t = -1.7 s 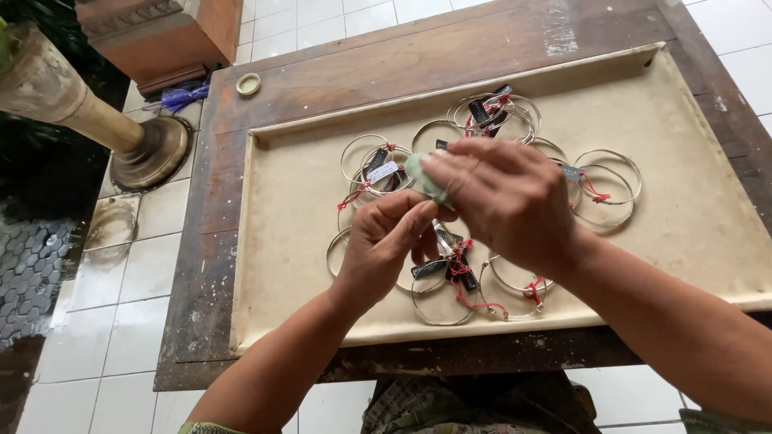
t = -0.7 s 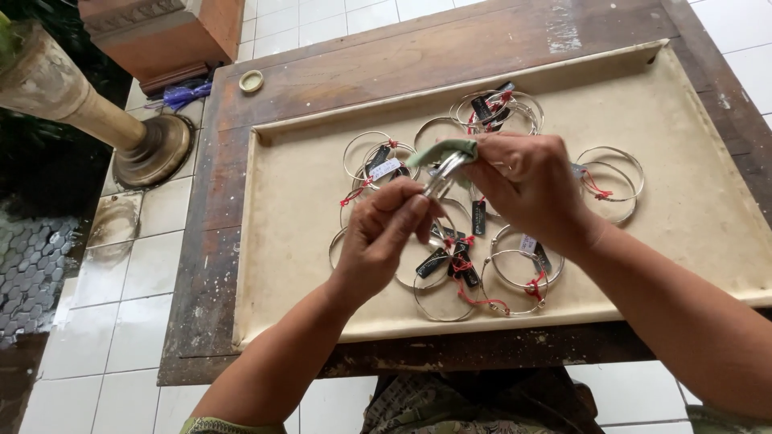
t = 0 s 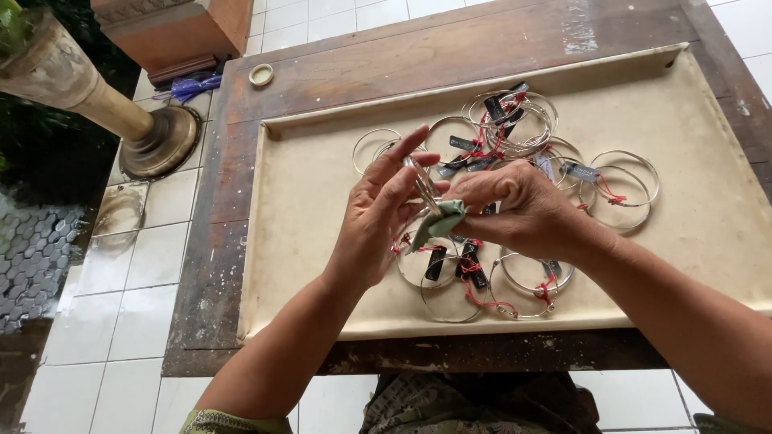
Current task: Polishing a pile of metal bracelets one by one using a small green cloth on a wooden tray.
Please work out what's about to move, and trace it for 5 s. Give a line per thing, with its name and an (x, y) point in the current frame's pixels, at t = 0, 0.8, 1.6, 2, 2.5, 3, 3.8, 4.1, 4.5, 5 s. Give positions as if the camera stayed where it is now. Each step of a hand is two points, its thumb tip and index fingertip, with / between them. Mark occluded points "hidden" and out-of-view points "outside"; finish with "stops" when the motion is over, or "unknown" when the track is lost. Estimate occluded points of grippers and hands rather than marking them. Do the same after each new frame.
small green polishing cloth: (439, 222) (478, 158) (463, 139) (426, 191) (442, 161) (413, 180) (423, 191) (466, 150) (449, 166) (471, 135)
interlinked silver bangle set: (425, 188) (454, 197) (469, 187) (454, 230) (490, 195) (447, 219) (465, 234) (473, 199) (487, 190) (464, 187)
left hand: (411, 172)/(421, 130) (433, 195)/(451, 185) (463, 220)/(482, 224) (450, 217)/(463, 226) (469, 233)/(481, 237) (423, 196)/(437, 216) (448, 217)/(464, 229) (462, 226)/(468, 234) (475, 231)/(479, 232) (448, 206)/(469, 213)
right hand: (439, 227)/(427, 217) (483, 160)/(473, 155) (473, 141)/(469, 179) (456, 196)/(435, 171) (454, 173)/(438, 192) (467, 193)/(421, 168) (440, 210)/(440, 187) (477, 161)/(461, 143) (457, 183)/(448, 197) (473, 155)/(471, 153)

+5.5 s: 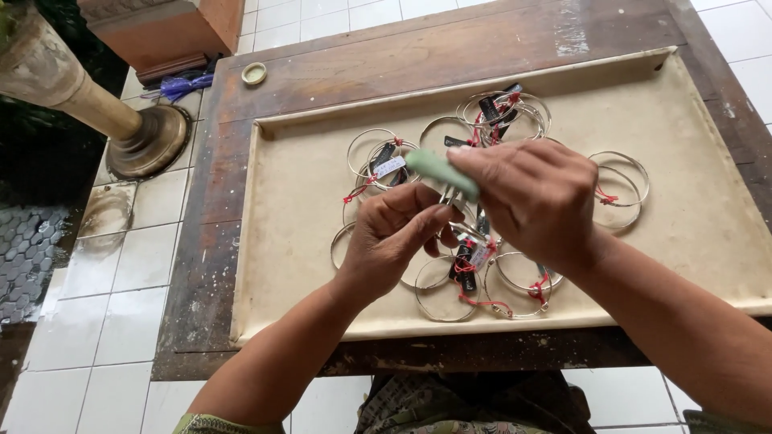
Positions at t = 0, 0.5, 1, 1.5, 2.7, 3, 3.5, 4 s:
small green polishing cloth: (440, 174) (463, 155) (442, 198) (437, 204) (449, 166) (464, 144) (425, 179) (436, 173)
interlinked silver bangle set: (458, 215) (445, 190) (420, 174) (420, 176) (427, 208) (449, 199) (440, 243) (467, 200)
left hand: (452, 212)/(451, 225) (421, 197)/(438, 201) (409, 167)/(413, 128) (409, 172)/(406, 123) (387, 160)/(404, 174) (418, 182)/(432, 203) (441, 201)/(452, 207) (457, 221)/(469, 237)
right hand: (468, 179)/(452, 162) (466, 177)/(461, 167) (436, 221)/(438, 212) (440, 219)/(423, 213) (473, 177)/(452, 170) (476, 155)/(466, 148) (459, 195)/(439, 184) (447, 186)/(449, 188)

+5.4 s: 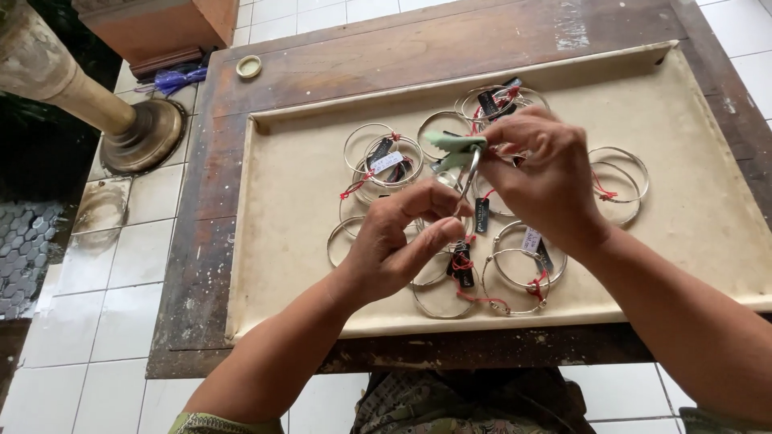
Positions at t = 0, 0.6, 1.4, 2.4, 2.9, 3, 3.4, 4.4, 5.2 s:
small green polishing cloth: (454, 147) (458, 140) (439, 160) (455, 136) (448, 152) (448, 144) (452, 145) (438, 164) (435, 208)
interlinked silver bangle set: (462, 187) (457, 187) (455, 211) (455, 193) (451, 195) (452, 195) (456, 193) (442, 190) (424, 153)
left hand: (459, 223)/(471, 216) (446, 210)/(458, 216) (446, 208)/(455, 215) (437, 204)/(452, 217) (442, 205)/(455, 211) (442, 202)/(451, 211) (440, 208)/(453, 212) (418, 194)/(432, 201) (374, 162)/(399, 166)
right hand: (471, 152)/(468, 145) (467, 148)/(472, 141) (472, 164)/(460, 166) (467, 145)/(470, 132) (460, 157)/(452, 146) (457, 146)/(460, 135) (466, 155)/(453, 143) (451, 171)/(437, 158) (448, 224)/(429, 221)

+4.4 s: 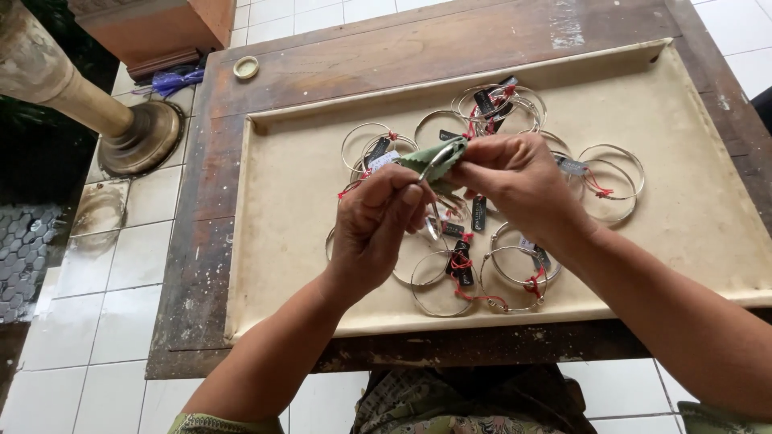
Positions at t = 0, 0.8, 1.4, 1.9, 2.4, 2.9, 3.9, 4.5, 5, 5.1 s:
small green polishing cloth: (434, 163) (431, 207) (466, 154) (458, 170) (470, 162) (450, 178) (452, 129) (427, 173) (452, 129) (431, 162)
interlinked silver bangle set: (438, 188) (420, 151) (418, 167) (436, 189) (450, 220) (447, 225) (452, 200) (453, 223) (456, 200) (453, 216)
left hand: (414, 193)/(428, 199) (370, 161)/(395, 165) (398, 161)/(397, 145) (423, 181)/(438, 184) (425, 197)/(438, 208) (441, 205)/(457, 205) (444, 204)/(456, 209) (446, 199)/(457, 201) (430, 184)/(447, 186) (446, 197)/(457, 198)
right hand: (447, 169)/(433, 157) (445, 223)/(425, 220) (488, 161)/(475, 164) (480, 177)/(469, 185) (494, 166)/(475, 176) (475, 191)/(462, 199) (468, 138)/(466, 137) (440, 180)/(445, 170) (468, 131)/(466, 136) (465, 154)/(456, 164)

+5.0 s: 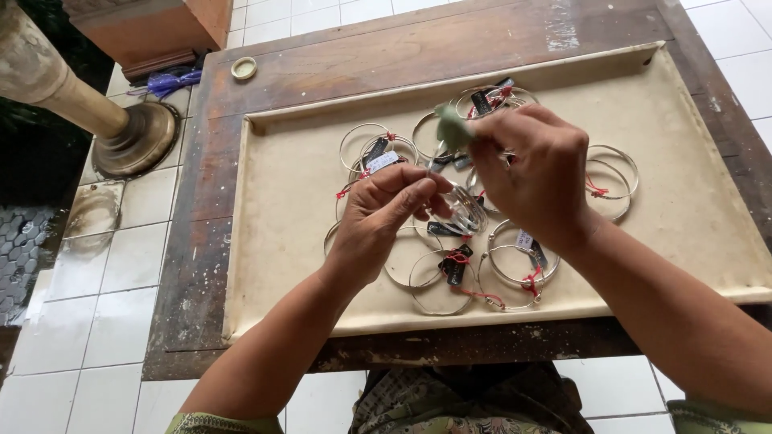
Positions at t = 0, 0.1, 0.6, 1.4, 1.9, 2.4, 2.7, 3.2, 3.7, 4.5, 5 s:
small green polishing cloth: (451, 129) (431, 161) (457, 127) (443, 151) (442, 155) (561, 82) (559, 121) (568, 103) (640, 31) (550, 83) (488, 120)
interlinked silver bangle set: (455, 199) (452, 214) (453, 188) (457, 185) (458, 188) (417, 154) (431, 177) (435, 185) (445, 198) (474, 152) (440, 191)
silver bangles tied with red string: (604, 183) (604, 183) (604, 183) (604, 183) (604, 183) (604, 183) (594, 182) (600, 181) (627, 170) (631, 181) (631, 181)
left hand: (429, 182)/(446, 185) (445, 196)/(456, 196) (435, 185)/(449, 188) (449, 204)/(459, 204) (461, 211)/(471, 216) (384, 163)/(401, 170) (397, 170)/(410, 177) (404, 174)/(419, 179) (418, 178)/(434, 185) (457, 212)/(414, 130) (421, 177)/(433, 180)
right hand: (467, 131)/(464, 135) (464, 153)/(454, 163) (465, 130)/(464, 138) (442, 165)/(435, 164) (440, 169)/(434, 172) (564, 83)/(564, 61) (581, 122)/(583, 122) (558, 122)/(569, 114) (651, 39)/(616, 36) (519, 115)/(509, 100) (476, 140)/(461, 124)

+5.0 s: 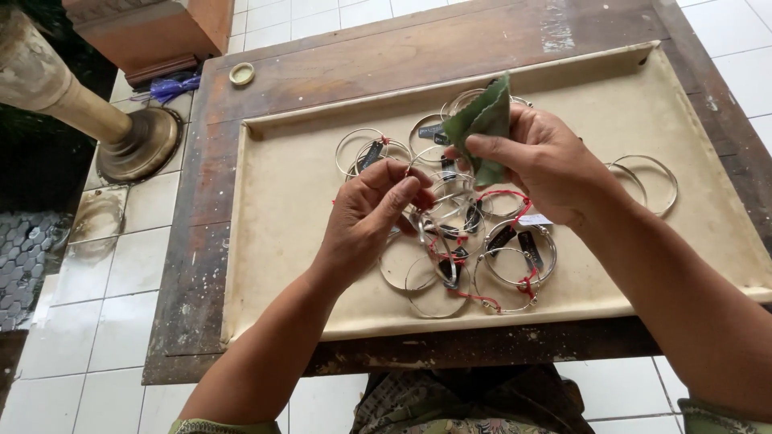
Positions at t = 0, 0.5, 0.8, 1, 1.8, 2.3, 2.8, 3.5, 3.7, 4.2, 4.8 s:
small green polishing cloth: (481, 125) (450, 142) (434, 182) (443, 185) (440, 171) (441, 160) (454, 147) (432, 170) (442, 153) (435, 175) (424, 182)
interlinked silver bangle set: (434, 197) (437, 202) (441, 221) (445, 221) (444, 213) (445, 203) (456, 196) (459, 195) (454, 195) (461, 194) (445, 218)
left hand: (414, 183)/(427, 186) (410, 184)/(428, 190) (424, 202)/(442, 200) (424, 201)/(441, 195) (434, 207)/(452, 214) (432, 215)/(441, 209) (452, 227)/(458, 212) (447, 223)/(460, 220) (439, 205)/(456, 216) (445, 227)/(460, 222) (431, 204)/(442, 219)
right hand: (469, 145)/(455, 129) (465, 157)/(425, 144) (449, 178)/(417, 145) (445, 178)/(424, 158) (454, 159)/(432, 154) (452, 155)/(430, 140) (472, 128)/(452, 121) (431, 177)/(418, 181) (453, 141)/(443, 134) (433, 170)/(419, 169) (427, 178)/(419, 158)

